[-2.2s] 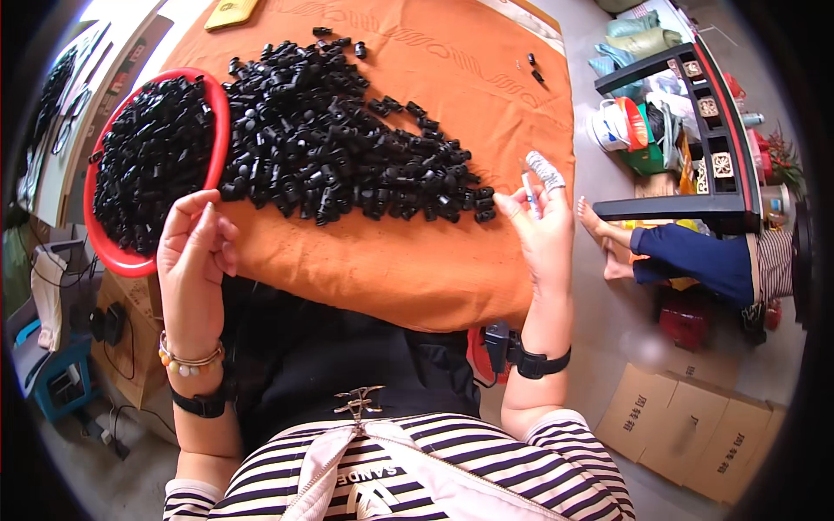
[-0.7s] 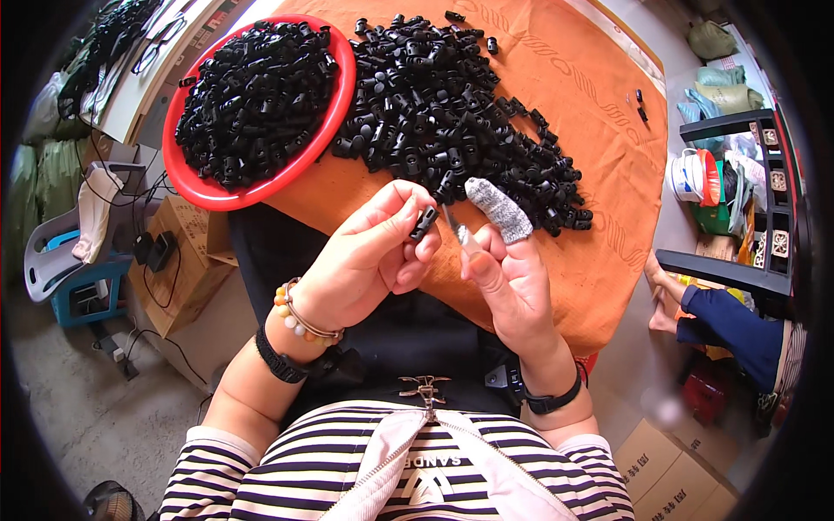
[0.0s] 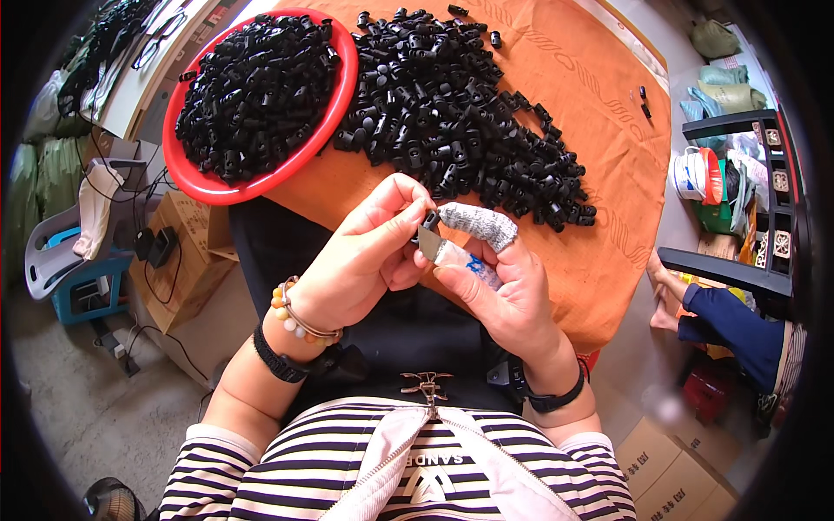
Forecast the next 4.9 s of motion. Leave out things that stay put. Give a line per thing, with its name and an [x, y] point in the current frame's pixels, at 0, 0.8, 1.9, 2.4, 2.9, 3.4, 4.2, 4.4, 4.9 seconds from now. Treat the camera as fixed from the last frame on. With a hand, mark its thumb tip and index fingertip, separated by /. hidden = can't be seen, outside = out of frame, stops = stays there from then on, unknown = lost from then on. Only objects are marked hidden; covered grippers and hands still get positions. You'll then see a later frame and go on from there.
small knife with white taped handle: [455, 257] [461, 250] [456, 257] [453, 262] [452, 265] [458, 256] [477, 186] [472, 191] [615, 220]
black plastic cord lock: [427, 225] [425, 232] [426, 230] [428, 228] [428, 230] [425, 235] [435, 235] [415, 231] [234, 96]
left hand: [414, 200]/[427, 208] [418, 208]/[428, 205] [418, 206]/[426, 209] [418, 210]/[425, 209] [418, 209]/[424, 208] [418, 209]/[425, 210] [428, 211]/[439, 213] [408, 204]/[419, 208] [211, 115]/[231, 82]
right hand: [448, 272]/[450, 218] [453, 269]/[455, 220] [448, 273]/[453, 217] [445, 281]/[451, 221] [446, 285]/[450, 223] [451, 278]/[451, 223] [461, 205]/[481, 148] [447, 216]/[472, 157] [595, 215]/[639, 193]

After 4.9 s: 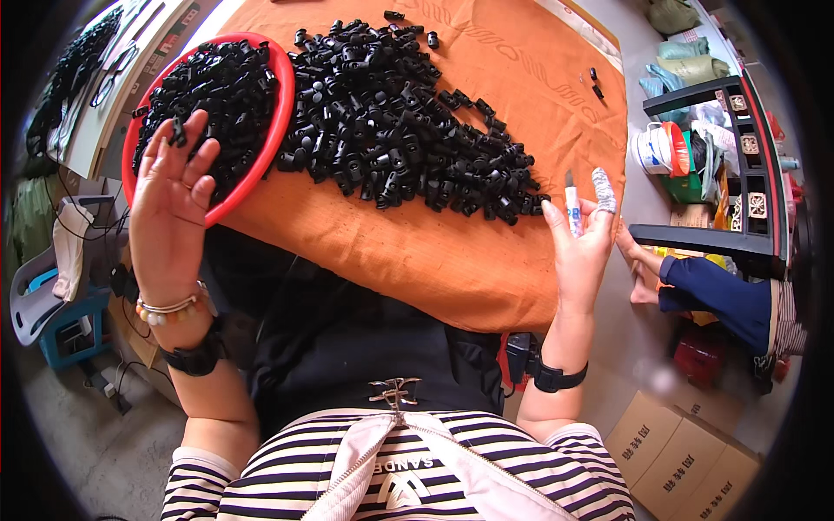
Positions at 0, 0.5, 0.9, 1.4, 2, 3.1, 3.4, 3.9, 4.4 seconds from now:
small knife with white taped handle: [572, 206] [556, 208] [547, 211] [450, 220] [419, 228] [405, 253] [411, 241] [411, 195] [439, 211]
black plastic cord lock: hidden hidden [528, 216] [429, 256] [378, 225] [372, 229] [372, 227] [382, 235] [250, 150]
left hand: [158, 153]/[175, 117] [207, 167]/[225, 130] [378, 233]/[393, 222] [409, 265]/[424, 247] [363, 214]/[394, 202] [354, 222]/[382, 204] [354, 221]/[386, 201] [366, 231]/[391, 211] [234, 160]/[248, 135]
right hand: [550, 203]/[595, 175] [538, 214]/[580, 176] [519, 223]/[549, 208] [421, 267]/[452, 167] [423, 248]/[421, 187] [402, 272]/[398, 229] [422, 261]/[408, 215] [402, 225]/[416, 160] [429, 227]/[434, 185]

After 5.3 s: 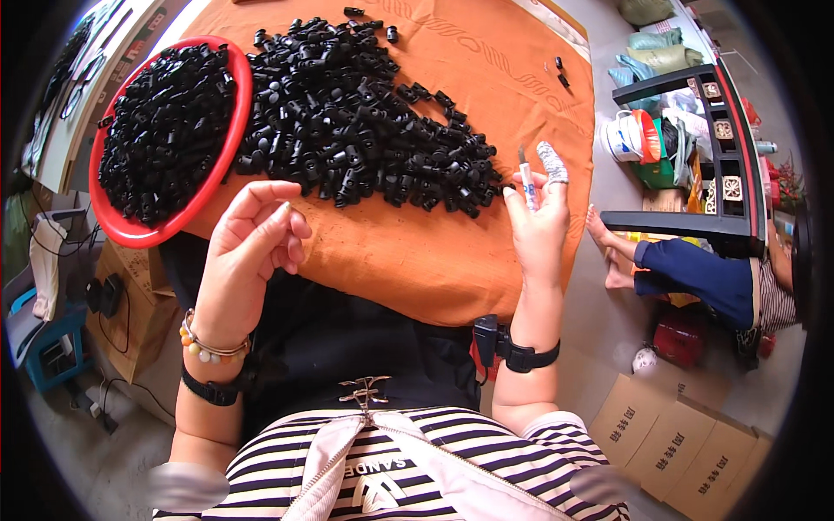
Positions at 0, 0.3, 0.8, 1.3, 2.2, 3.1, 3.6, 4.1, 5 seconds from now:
small knife with white taped handle: [526, 180] [523, 181] [466, 198] [400, 212] [366, 258] [370, 251] [363, 262] [367, 252] [359, 238]
black plastic cord lock: hidden hidden [426, 214] [350, 250] [337, 222] [331, 236] [331, 228] [329, 236] [323, 226]
left hand: [280, 210]/[295, 187] [316, 226]/[331, 207] [341, 236]/[360, 223] [335, 236]/[365, 228] [315, 223]/[344, 198] [313, 232]/[342, 215] [311, 232]/[337, 208] [316, 234]/[338, 213] [303, 223]/[325, 197]
right hand: [511, 185]/[540, 152] [507, 189]/[538, 151] [439, 222]/[466, 171] [373, 243]/[406, 154] [364, 280]/[363, 211] [367, 271]/[363, 224] [358, 283]/[356, 220] [364, 272]/[358, 227] [360, 254]/[358, 194]

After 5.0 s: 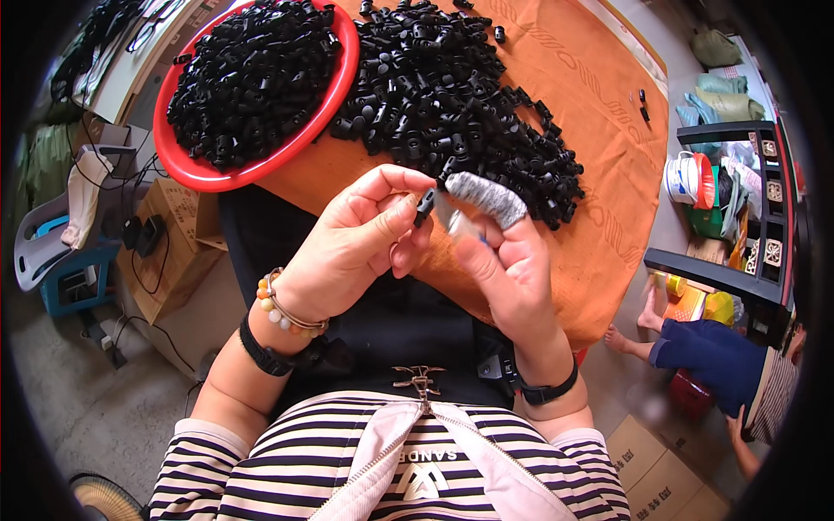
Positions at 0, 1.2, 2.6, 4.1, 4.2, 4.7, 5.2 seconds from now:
small knife with white taped handle: [460, 225] [448, 245] [499, 183] [589, 219] [580, 225] [489, 213] [492, 200]
black plastic cord lock: [425, 206] [426, 206] [401, 195] hidden hidden hidden hidden
left hand: [409, 199]/[430, 178] [406, 205]/[427, 191] [384, 185]/[404, 175] [412, 195]/[420, 184] [440, 216]/[447, 205] [439, 212]/[447, 222] [433, 219]/[445, 214]
right hand: [461, 241]/[463, 183] [444, 259]/[447, 204] [470, 201]/[501, 140] [572, 222]/[600, 194] [554, 231]/[584, 188] [457, 248]/[486, 163] [467, 227]/[482, 160]

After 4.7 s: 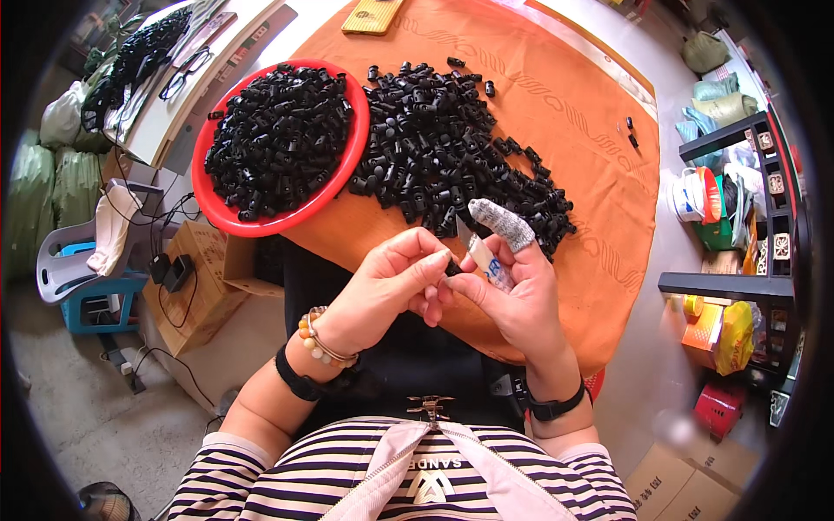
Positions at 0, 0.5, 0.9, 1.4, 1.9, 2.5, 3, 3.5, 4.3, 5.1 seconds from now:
small knife with white taped handle: [481, 253] [483, 242] [466, 253] [458, 269] [454, 271] [457, 273] [461, 267] [454, 276] [462, 236] [597, 231]
black plastic cord lock: [452, 268] [447, 267] [435, 240] [438, 238] [436, 242] [431, 241] [429, 254] [431, 244] [440, 270] [244, 171]
left hand: [439, 255]/[447, 263] [433, 261]/[444, 256] [417, 243]/[441, 220] [416, 246]/[441, 221] [414, 245]/[441, 226] [411, 249]/[434, 223] [414, 259]/[436, 233] [415, 254]/[435, 228] [431, 267]/[449, 243] [244, 186]/[241, 167]
right hand: [455, 284]/[477, 210] [462, 266]/[474, 208] [468, 274]/[470, 222] [456, 281]/[459, 230] [454, 282]/[455, 241] [453, 283]/[458, 235] [455, 284]/[455, 243] [451, 285]/[452, 238] [455, 258]/[468, 200] [580, 229]/[586, 210]

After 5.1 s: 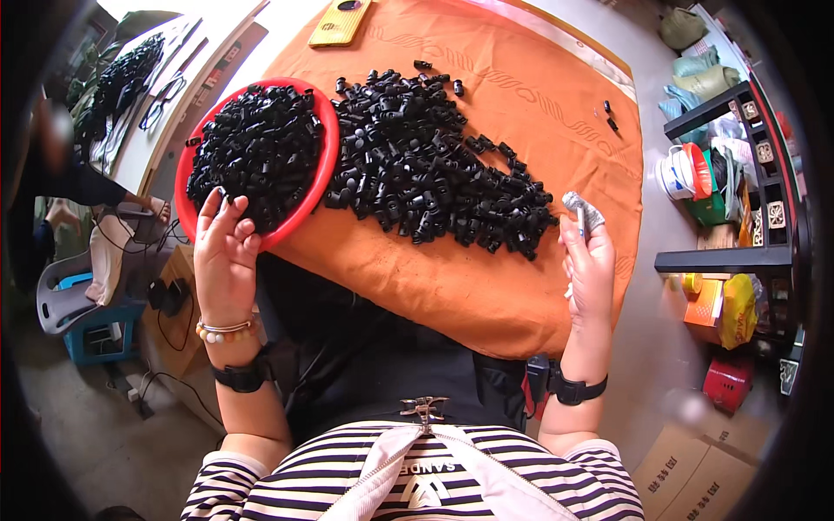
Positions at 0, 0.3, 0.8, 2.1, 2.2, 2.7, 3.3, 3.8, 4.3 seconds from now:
small knife with white taped handle: [581, 221] [568, 215] [580, 227] [487, 287] [478, 295] [456, 289] [452, 242] [445, 211] [421, 195]
black plastic cord lock: hidden hidden [557, 226] [447, 267] [446, 270] [430, 260] [411, 248] [398, 220] [391, 226]
left hand: [224, 209]/[221, 190] [233, 208]/[231, 186] [413, 254]/[418, 237] [434, 252]/[452, 249] [436, 254]/[446, 256] [419, 247]/[430, 244] [400, 231]/[415, 232] [388, 202]/[403, 209] [380, 203]/[396, 206]
right hand: [563, 221]/[569, 201] [558, 220]/[573, 194] [555, 235]/[575, 201] [489, 305]/[483, 258] [476, 310]/[473, 264] [453, 302]/[451, 252] [451, 258]/[449, 216] [446, 218]/[438, 189] [406, 216]/[416, 169]

